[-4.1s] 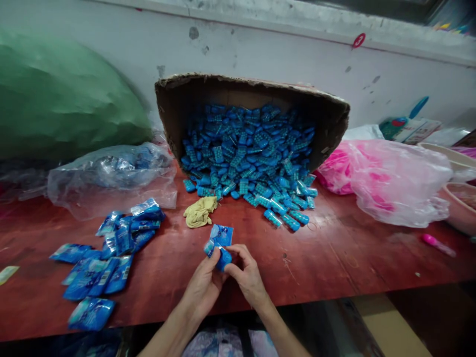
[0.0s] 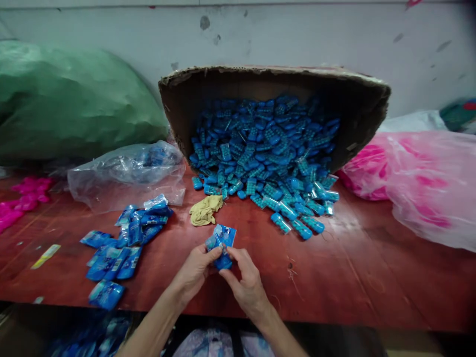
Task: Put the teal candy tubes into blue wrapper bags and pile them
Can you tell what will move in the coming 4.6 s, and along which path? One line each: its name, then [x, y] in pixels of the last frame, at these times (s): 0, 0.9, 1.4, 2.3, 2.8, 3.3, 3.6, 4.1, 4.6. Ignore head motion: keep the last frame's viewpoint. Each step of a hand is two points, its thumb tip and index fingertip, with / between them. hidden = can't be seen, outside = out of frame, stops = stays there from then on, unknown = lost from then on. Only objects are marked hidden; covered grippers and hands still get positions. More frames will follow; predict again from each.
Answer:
blue wrapper with candy tube inside: [219, 253] [215, 263] [210, 262] [155, 245] stops
teal candy tube: [197, 183] [197, 183] [197, 183] [197, 183] [197, 183] [205, 186] [222, 200] [231, 217] [230, 217]
crumpled yellow cloth: [206, 209] [206, 209] [206, 209] [196, 213] [205, 223] stops
left hand: [223, 249]/[228, 247] [211, 261]/[220, 263] [207, 268]/[214, 270] [161, 241]/[165, 232] [201, 215]/[202, 208] [199, 222]/[202, 213] [199, 217]/[203, 209] stops
right hand: [224, 271]/[226, 248] [217, 275]/[222, 254] [209, 283]/[208, 261] [193, 215]/[200, 201] [210, 192]/[205, 190] [208, 197]/[207, 189] [228, 214]/[222, 200] [240, 230]/[236, 224] [208, 263]/[212, 241]

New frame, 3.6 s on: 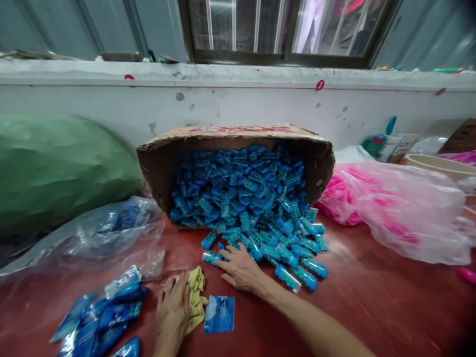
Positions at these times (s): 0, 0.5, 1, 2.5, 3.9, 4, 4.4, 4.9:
blue wrapper bag: [219, 313] [219, 313] [215, 316] [214, 314] [215, 322] [214, 326] stops
teal candy tube: [212, 258] [226, 280] stops
crumpled yellow cloth: [194, 297] [195, 297] [194, 296] [180, 304] stops
left hand: [185, 288]/[189, 274] [189, 290]/[191, 276] [187, 290]/[187, 275] [196, 340]/[192, 315] [205, 337]/[206, 344] [203, 337]/[204, 349] [198, 346]/outside [198, 346]/outside
right hand: [222, 277]/[213, 260] [239, 299]/[234, 290] outside/[206, 328] [221, 321]/[216, 313] [218, 330]/[218, 353] [229, 328]/[226, 334] [248, 289]/[239, 273] [250, 275]/[241, 267]

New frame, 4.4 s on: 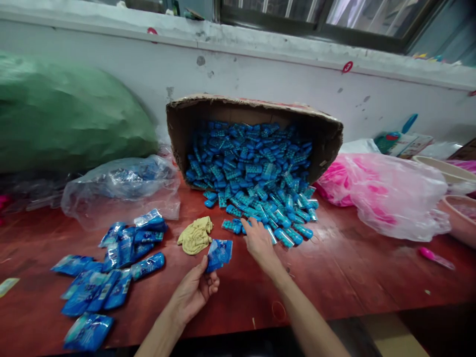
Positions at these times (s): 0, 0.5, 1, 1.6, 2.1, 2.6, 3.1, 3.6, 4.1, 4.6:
blue wrapper bag: [219, 255] [219, 255] [219, 255] [220, 265] [218, 256] [217, 250] [218, 259] [219, 257] [218, 255] [215, 252]
teal candy tube: hidden hidden [243, 240] [228, 249] [227, 266] [221, 265] [239, 247] [228, 254] stops
left hand: [209, 259]/[212, 267] [209, 259]/[210, 266] [211, 258]/[210, 268] [222, 255]/[218, 244] [222, 260]/[226, 262] [220, 259]/[221, 262] [212, 261]/[212, 248] [215, 268]/[216, 266] [210, 264]/[210, 254] [208, 258]/[208, 260]
right hand: [248, 234]/[242, 223] [250, 225]/[244, 220] [253, 236]/[252, 229] [239, 249]/[240, 241] [236, 232]/[219, 234] [226, 251]/[217, 242] [242, 245]/[238, 240] [233, 262]/[231, 246] [222, 274]/[217, 274] [221, 260]/[220, 259]

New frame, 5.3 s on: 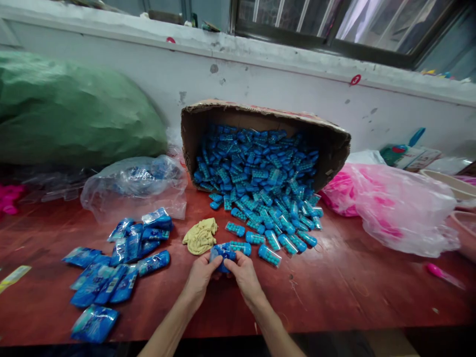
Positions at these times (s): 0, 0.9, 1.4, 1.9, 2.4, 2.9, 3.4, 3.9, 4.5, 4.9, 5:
blue wrapper bag: [223, 256] [218, 256] [216, 257] [215, 257] [215, 257] [216, 259] [216, 253] [223, 261] [220, 262] [139, 254] [139, 254]
teal candy tube: [239, 248] [232, 243] [240, 247] [241, 252] [239, 254] [241, 254] [239, 254] [240, 260] [237, 255] hidden hidden
left hand: [224, 256]/[224, 260] [206, 254]/[206, 261] [206, 252]/[207, 260] [208, 250]/[212, 257] [209, 250]/[210, 259] [210, 252]/[210, 263] [219, 252]/[219, 252] [225, 259]/[232, 253] [223, 259]/[228, 260] [158, 253]/[174, 247] [190, 249]/[190, 243]
right hand: [223, 259]/[225, 261] [233, 249]/[233, 245] [238, 253]/[238, 248] [235, 257]/[234, 249] [234, 260]/[233, 252] [236, 262]/[234, 252] [230, 266]/[230, 253] [231, 277]/[230, 247] [230, 270]/[226, 252] [222, 250]/[222, 237] [204, 245]/[208, 227]

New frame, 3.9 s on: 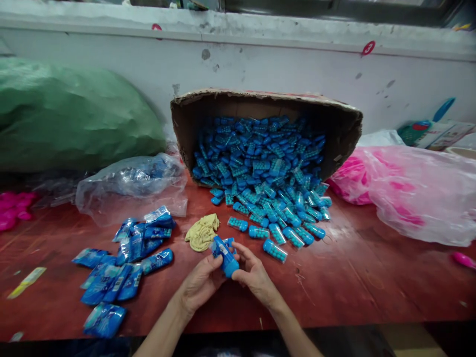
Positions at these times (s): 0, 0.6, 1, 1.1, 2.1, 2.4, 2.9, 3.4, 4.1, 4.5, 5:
blue wrapper bag: [225, 257] [222, 258] [141, 253] stops
blue wrapper bag: [228, 242] [228, 242] [228, 242] [228, 242] [224, 239] [229, 238] [238, 232] [234, 240] [234, 243] stops
teal candy tube: [274, 250] [274, 250] [274, 250] [274, 250] [274, 250] [274, 250] [274, 250] [271, 247] [255, 242] [254, 244] [246, 255]
left hand: [224, 257]/[231, 250] [223, 256]/[228, 257] [157, 253]/[174, 246] [189, 248]/[190, 241] [219, 251]/[213, 244] [232, 248]/[232, 249] [238, 237]/[236, 240] [228, 242]/[230, 247] [227, 245]/[230, 256] [228, 246]/[230, 257] [231, 243]/[231, 242]
right hand: [231, 274]/[230, 244] [231, 267]/[227, 248] [222, 247]/[222, 233] [205, 242]/[208, 223] [234, 250]/[229, 246] [236, 247]/[234, 237] [240, 234]/[243, 245] [265, 253]/[266, 240] [262, 235]/[262, 230] [258, 243]/[264, 235] [245, 262]/[253, 253]

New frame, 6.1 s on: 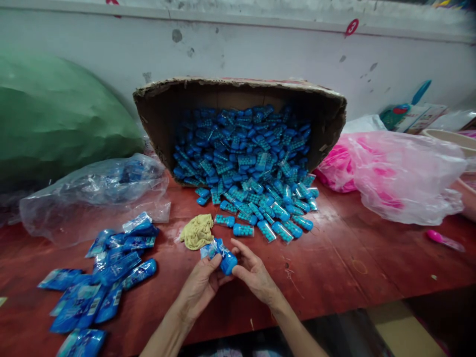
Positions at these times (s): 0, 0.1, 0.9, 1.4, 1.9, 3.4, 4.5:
blue wrapper bag: [222, 257] [222, 256] [218, 260] [135, 256] [142, 258] stops
blue wrapper bag: [210, 248] [210, 248] [210, 248] [210, 248] [209, 252] [219, 251] [219, 254]
left hand: [223, 254]/[227, 249] [221, 253]/[226, 249] [221, 254]/[225, 253] [133, 262]/[153, 250] [205, 240]/[201, 227] [221, 250]/[220, 253] [214, 252]/[215, 262]
right hand: [232, 269]/[231, 240] [232, 268]/[230, 242] [229, 273]/[227, 245] [226, 256]/[222, 245] [220, 257]/[219, 253] [223, 249]/[225, 254] [238, 242]/[236, 233]

